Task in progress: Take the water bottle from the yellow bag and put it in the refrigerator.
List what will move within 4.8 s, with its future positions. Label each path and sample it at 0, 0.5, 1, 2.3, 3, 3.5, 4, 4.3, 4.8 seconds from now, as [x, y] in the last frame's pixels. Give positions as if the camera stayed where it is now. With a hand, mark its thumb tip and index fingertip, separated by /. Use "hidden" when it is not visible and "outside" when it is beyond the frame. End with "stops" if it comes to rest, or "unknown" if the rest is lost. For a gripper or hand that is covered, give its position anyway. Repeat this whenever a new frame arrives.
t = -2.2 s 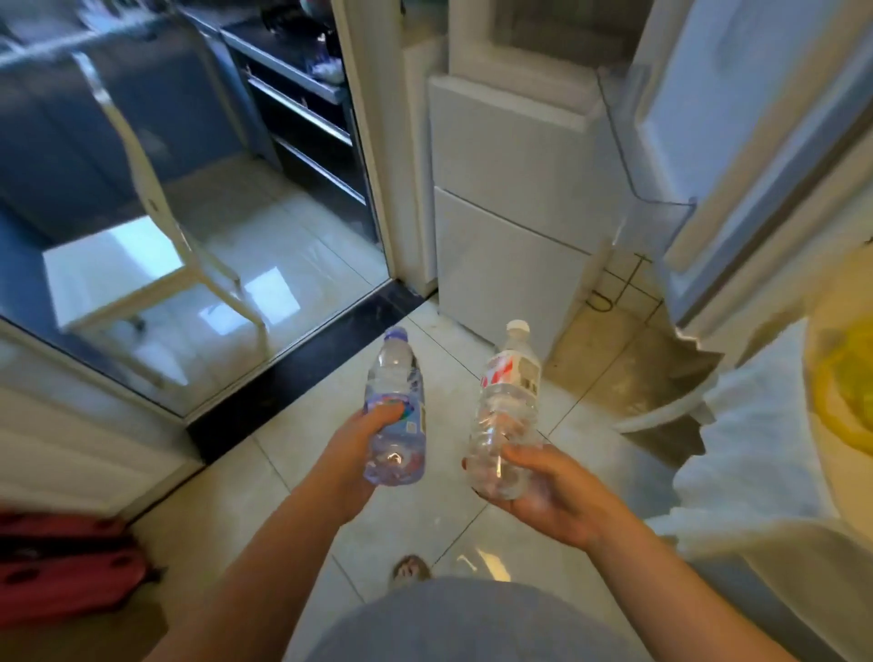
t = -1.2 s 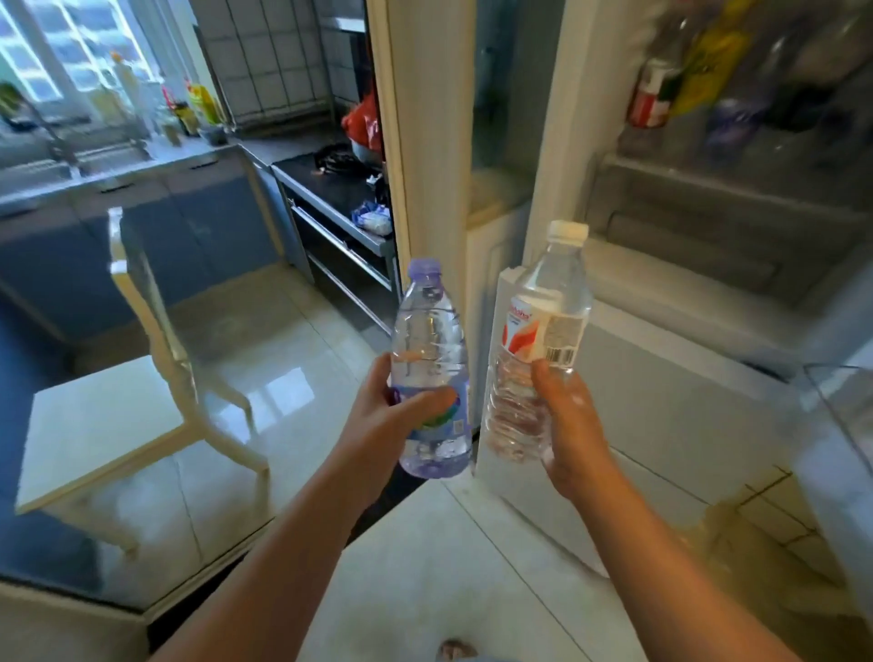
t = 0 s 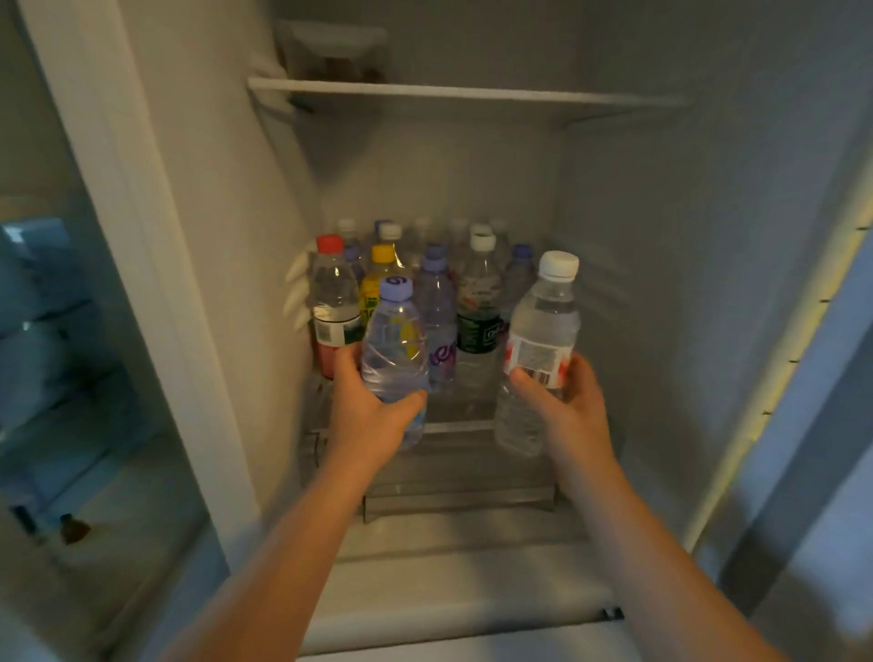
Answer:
purple-capped water bottle: [394, 362] [345, 340] [336, 349] [329, 353] [329, 353] [329, 353] hidden hidden hidden
water bottle with red and white label: [537, 355] [541, 326] [531, 318] [521, 310] [521, 310] [521, 310] hidden hidden hidden
left hand: [424, 395]/[383, 348] [378, 371]/[332, 337] [363, 407]/[342, 382] [437, 567]/[410, 490] outside unknown
right hand: [510, 376]/[535, 351] [517, 334]/[546, 315] [508, 371]/[525, 357] [486, 543]/[511, 476] outside unknown

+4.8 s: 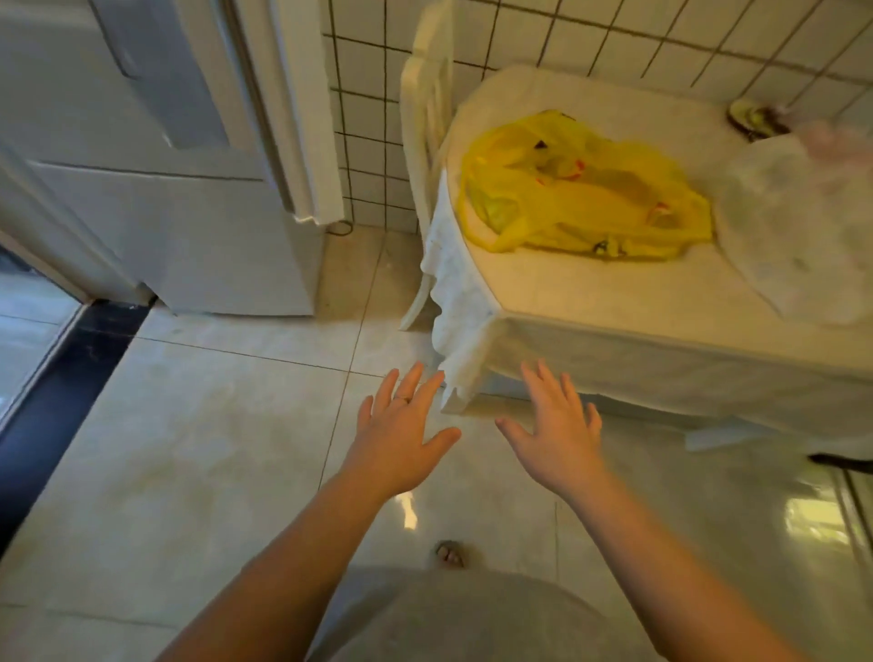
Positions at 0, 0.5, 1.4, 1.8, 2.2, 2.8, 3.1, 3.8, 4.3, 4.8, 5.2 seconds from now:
water bottle with red and white label: hidden [531, 185] [531, 185] [535, 188] [529, 199] [546, 199] [568, 188] [583, 155] [661, 147] [585, 308] [364, 444]
water bottle with red and white label: [660, 213] [660, 213] [667, 218] [669, 220] [666, 227] [670, 228] [666, 226] [725, 144] [770, 120] [701, 245] [462, 381]
yellow plastic bag: [580, 191] [580, 191] [585, 197] [583, 208] [587, 217] stops
left hand: [459, 423]/[438, 365] [584, 375]/[565, 322] [575, 201]/[558, 187] [564, 194]/[542, 186] [562, 226]/[548, 192] [565, 238]/[559, 176] [585, 217]/[591, 181] [609, 142]/[599, 130] [701, 83]/[664, 88] [593, 250]/[577, 260] [353, 391]/[317, 421]
right hand: [497, 409]/[524, 357] [631, 389]/[657, 349] [657, 219]/[667, 204] [660, 234]/[681, 226] [660, 250]/[687, 229] [672, 257]/[681, 228] [680, 261]/[661, 236] [753, 108]/[750, 112] [790, 82]/[800, 76] [685, 221]/[697, 200] [437, 354]/[447, 334]

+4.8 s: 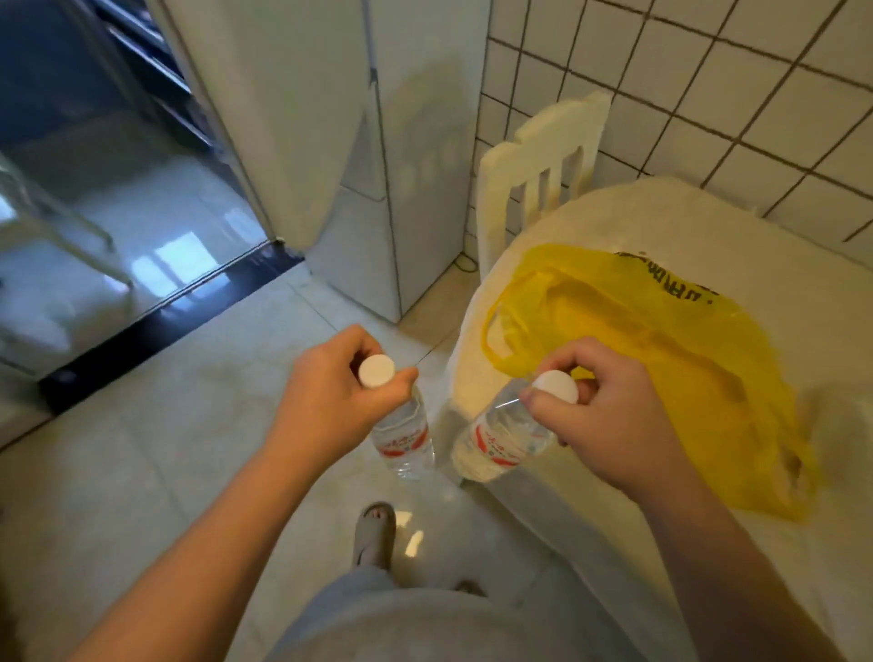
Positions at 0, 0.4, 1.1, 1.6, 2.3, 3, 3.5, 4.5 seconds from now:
water bottle with red and white label: [400, 426] [126, 415] outside outside outside outside outside outside
water bottle with red and white label: [507, 431] [95, 407] outside outside outside outside outside outside
left hand: [413, 373]/[380, 371] [142, 369]/[98, 374] outside outside outside outside outside outside
right hand: [510, 396]/[538, 382] [194, 377]/[204, 365] outside [27, 72]/[31, 64] outside outside outside outside

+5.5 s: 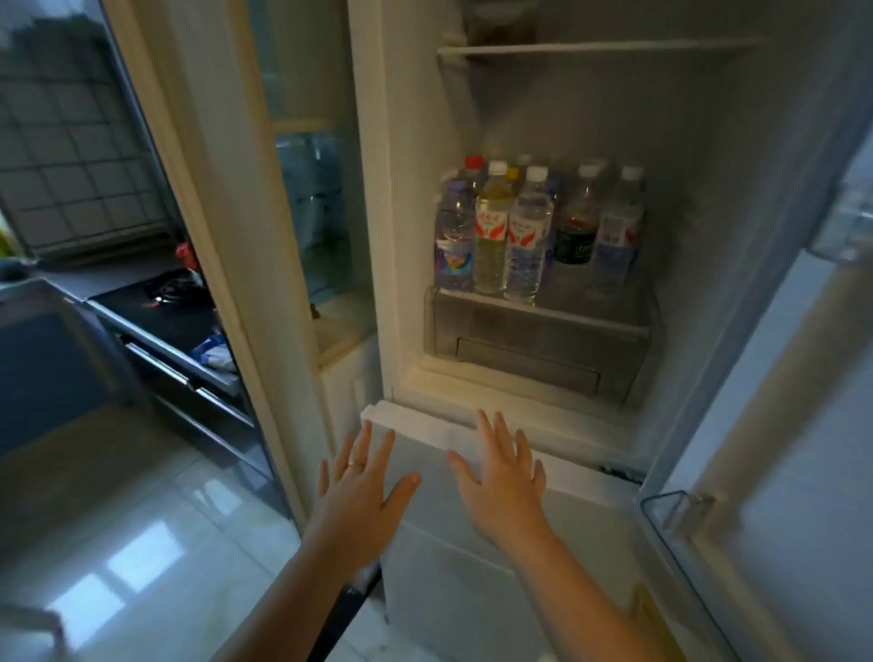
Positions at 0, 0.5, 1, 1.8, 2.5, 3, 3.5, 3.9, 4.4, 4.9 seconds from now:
left hand: [414, 473]/[386, 424] outside outside unknown
right hand: [453, 448]/[482, 406] outside/[433, 622] outside unknown

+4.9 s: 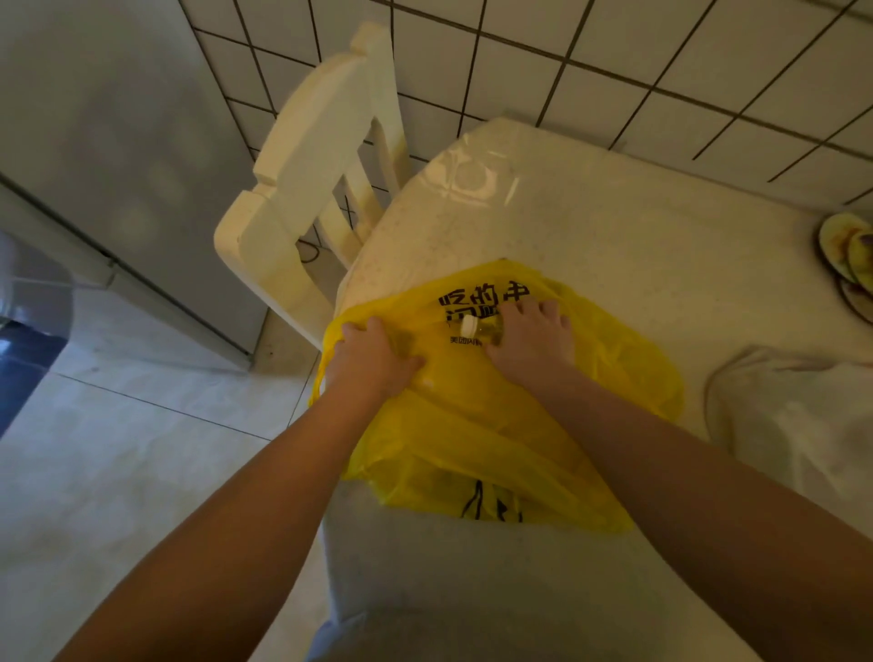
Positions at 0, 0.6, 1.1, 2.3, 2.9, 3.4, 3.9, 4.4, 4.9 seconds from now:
clear bottle with black and white label: [389, 348] [404, 350] [436, 382] outside outside outside outside outside hidden
water bottle with red and white label: [507, 333] [525, 343] [623, 383] outside outside outside outside outside hidden
left hand: [424, 359]/[375, 332] [450, 370]/[401, 323] [430, 351]/[377, 341] outside outside outside outside outside unknown
right hand: [488, 340]/[505, 307] [506, 359]/[513, 329] [679, 383]/[729, 398] outside unknown

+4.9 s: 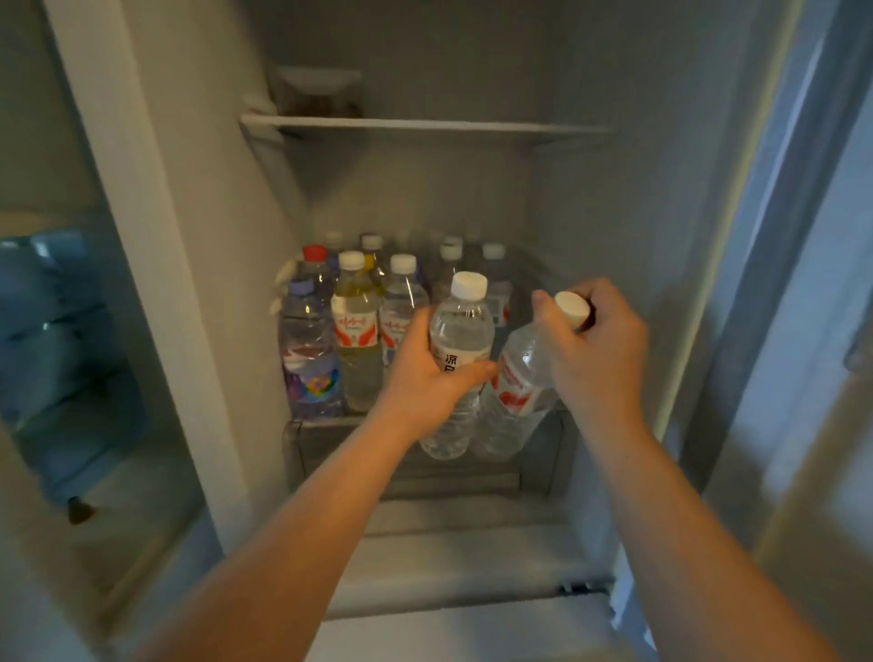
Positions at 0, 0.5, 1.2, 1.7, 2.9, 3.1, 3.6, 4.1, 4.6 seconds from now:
clear bottle with black and white label: [457, 366] [465, 330] [457, 359] [457, 342] [455, 343] [455, 343] [455, 343] hidden hidden
water bottle with red and white label: [524, 382] [516, 334] [493, 325] [493, 328] [499, 336] [499, 336] [499, 336] hidden hidden
left hand: [489, 371]/[459, 314] [505, 314]/[477, 268] [458, 325]/[449, 254] [451, 338]/[445, 263] outside outside unknown
right hand: [537, 296]/[556, 316] [514, 258]/[532, 270] [478, 329]/[497, 314] [473, 371]/[488, 361] outside outside unknown

